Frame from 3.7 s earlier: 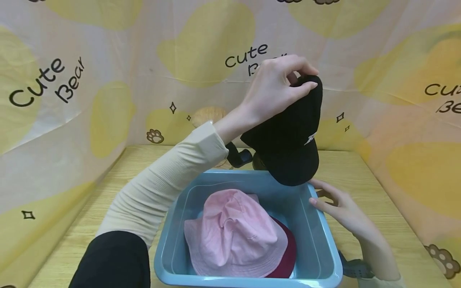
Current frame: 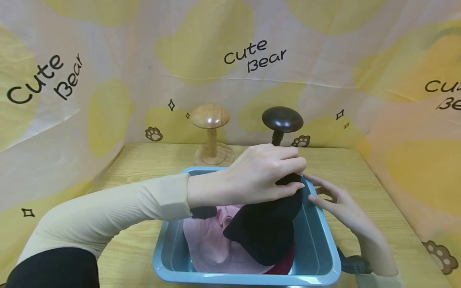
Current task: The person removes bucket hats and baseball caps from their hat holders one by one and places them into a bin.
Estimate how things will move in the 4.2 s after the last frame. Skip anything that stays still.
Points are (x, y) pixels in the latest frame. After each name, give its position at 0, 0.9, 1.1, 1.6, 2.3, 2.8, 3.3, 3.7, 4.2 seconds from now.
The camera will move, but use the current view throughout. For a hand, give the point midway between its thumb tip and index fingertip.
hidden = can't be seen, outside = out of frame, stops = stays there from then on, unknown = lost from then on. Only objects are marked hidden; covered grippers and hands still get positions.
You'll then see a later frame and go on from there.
black baseball cap: (267, 224) (261, 233) (261, 235) (260, 234) (259, 233) (258, 232) (257, 232) (255, 230) hidden
left hand: (295, 180) (277, 196) (270, 201) (268, 215) (254, 225) (248, 226) stops

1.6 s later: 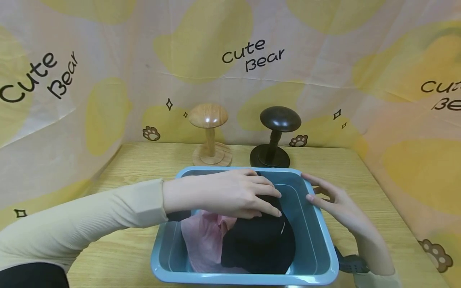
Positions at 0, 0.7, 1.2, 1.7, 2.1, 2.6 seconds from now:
left hand: (267, 215) (253, 225) (246, 226) stops

